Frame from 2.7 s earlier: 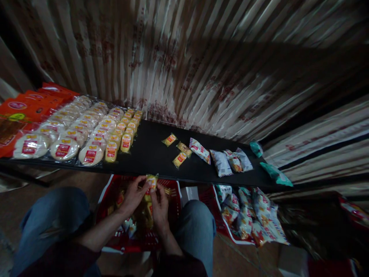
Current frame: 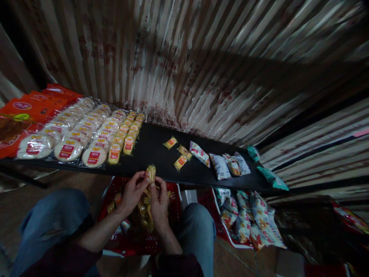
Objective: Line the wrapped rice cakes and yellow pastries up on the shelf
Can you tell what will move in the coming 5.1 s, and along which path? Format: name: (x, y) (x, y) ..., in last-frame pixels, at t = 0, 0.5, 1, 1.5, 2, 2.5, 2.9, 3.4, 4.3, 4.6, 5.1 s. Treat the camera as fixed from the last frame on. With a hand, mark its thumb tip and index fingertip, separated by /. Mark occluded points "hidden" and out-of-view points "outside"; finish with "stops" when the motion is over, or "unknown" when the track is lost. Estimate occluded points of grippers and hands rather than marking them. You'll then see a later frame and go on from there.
yellow wrapped pastry: (151, 174) (147, 171) (142, 167) (140, 163) (138, 157) (134, 152) (131, 149) (130, 147) (128, 150) stops
left hand: (149, 178)/(149, 175) (146, 175)/(146, 172) (137, 169)/(142, 169) (137, 164)/(135, 163) (132, 161)/(133, 159) (132, 161)/(133, 151) (131, 160)/(132, 149) (132, 160)/(131, 149) (133, 161)/(133, 149) (133, 161)/(133, 150) (135, 163)/(138, 155)
right hand: (153, 184)/(153, 179) (149, 181)/(150, 177) (144, 178)/(144, 171) (138, 173)/(142, 166) (137, 167)/(140, 160) (135, 161)/(136, 153) (132, 157)/(134, 151) (132, 158)/(133, 151) (134, 158)/(133, 148) (133, 156)/(132, 148) (136, 161)/(136, 154)

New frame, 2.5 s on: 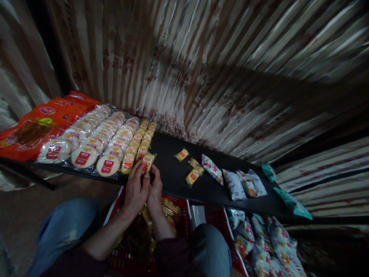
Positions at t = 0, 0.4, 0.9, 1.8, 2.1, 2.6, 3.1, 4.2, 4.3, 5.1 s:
yellow wrapped pastry: (146, 163) (143, 160) (142, 157) (140, 160) (139, 161) stops
left hand: (146, 175)/(147, 163) (146, 174)/(146, 162) (145, 174)/(145, 161) (147, 175)/(147, 162) (146, 175)/(147, 163) (149, 178)/(152, 168) (160, 204)/(166, 202) (144, 211)/(145, 201) (142, 209)/(144, 200) (142, 212)/(144, 205)
right hand: (148, 174)/(149, 166) (145, 170)/(147, 163) (145, 170)/(145, 162) (146, 170)/(145, 160) (145, 168)/(145, 159) (148, 173)/(149, 166) (161, 200)/(157, 196) (158, 213)/(156, 206) (158, 214)/(156, 206) (156, 215)/(153, 210)

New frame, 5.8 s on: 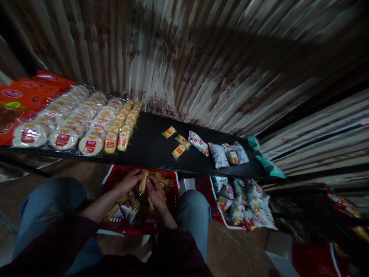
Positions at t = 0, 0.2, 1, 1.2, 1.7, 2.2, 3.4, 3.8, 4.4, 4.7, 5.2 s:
yellow wrapped pastry: (143, 182) (144, 181) (145, 184) (145, 180) (152, 176) (153, 173) (158, 166) (158, 166) (167, 156) (165, 150) (163, 147)
left hand: (148, 174)/(147, 175) (147, 173)/(146, 171) (146, 177)/(147, 175) (145, 177)/(146, 175) (146, 178)/(145, 174) (149, 177)/(147, 175) (154, 173)/(155, 170) (157, 172)/(157, 169) (167, 160)/(165, 159) (164, 153)/(162, 153) (163, 150)/(161, 149)
right hand: (147, 180)/(146, 177) (147, 180)/(147, 176) (150, 181)/(149, 177) (155, 178)/(155, 172) (158, 178)/(161, 170) (160, 176)/(160, 175) (159, 174)/(161, 169) (160, 174)/(161, 169) (168, 164)/(170, 158) (167, 159)/(168, 153) (166, 155)/(166, 148)

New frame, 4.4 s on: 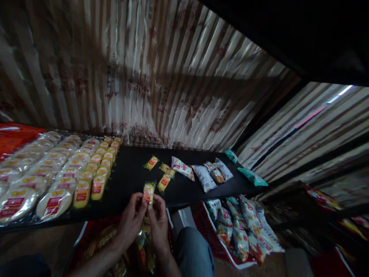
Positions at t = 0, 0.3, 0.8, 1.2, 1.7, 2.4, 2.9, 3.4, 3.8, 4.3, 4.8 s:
yellow wrapped pastry: (148, 195) (146, 189) (143, 186) (139, 180) (135, 179) (132, 179) (131, 175) (130, 173) (129, 168) (129, 166) (129, 159)
left hand: (147, 201)/(146, 199) (144, 193)/(143, 191) (142, 189)/(142, 187) (139, 185)/(141, 183) (133, 180)/(135, 180) (128, 180)/(131, 180) (127, 176)/(130, 176) (127, 175)/(130, 174) (122, 174)/(127, 169) (126, 173)/(129, 168) (127, 167)/(130, 162)
right hand: (150, 205)/(151, 197) (147, 199)/(149, 191) (146, 195)/(147, 186) (139, 192)/(142, 183) (141, 188)/(141, 181) (139, 186)/(136, 182) (134, 183)/(134, 177) (131, 181)/(133, 176) (128, 176)/(128, 174) (131, 172)/(131, 167) (132, 165)/(133, 160)

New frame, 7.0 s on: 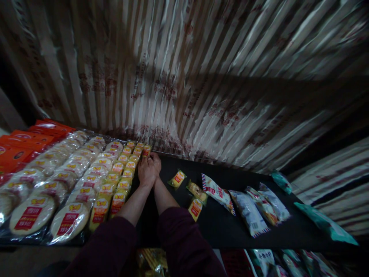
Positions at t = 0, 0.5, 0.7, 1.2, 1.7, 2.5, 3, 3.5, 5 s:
left hand: (150, 160)/(154, 156) (149, 164)/(152, 161) (150, 166)/(153, 164) (158, 191)/(159, 185) outside outside/(142, 261) outside outside/(151, 263) outside
right hand: (149, 158)/(147, 155) (150, 163)/(150, 156) (151, 166)/(151, 161) (159, 190)/(153, 184) outside/(155, 268) outside/(150, 265) outside/(151, 274) (154, 276)/(151, 265) (178, 272)/(167, 270)

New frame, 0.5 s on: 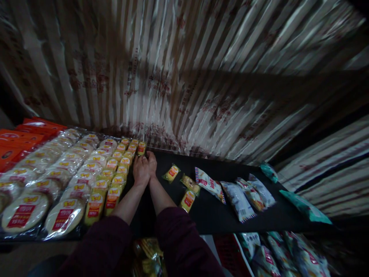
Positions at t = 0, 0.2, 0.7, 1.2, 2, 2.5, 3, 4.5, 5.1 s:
left hand: (144, 159)/(147, 156) (145, 161)/(148, 159) (153, 184)/(154, 179) (154, 268)/(160, 262) (138, 271)/(140, 251) outside/(141, 268) outside/(148, 252) outside/(163, 266) (144, 268)/(147, 250)
right hand: (145, 159)/(145, 153) (146, 162)/(146, 156) (154, 184)/(148, 178) (159, 266)/(150, 254) (146, 272)/(147, 254) (151, 270)/(148, 261) (151, 263)/(148, 254) (171, 256)/(162, 255) (169, 273)/(162, 252)

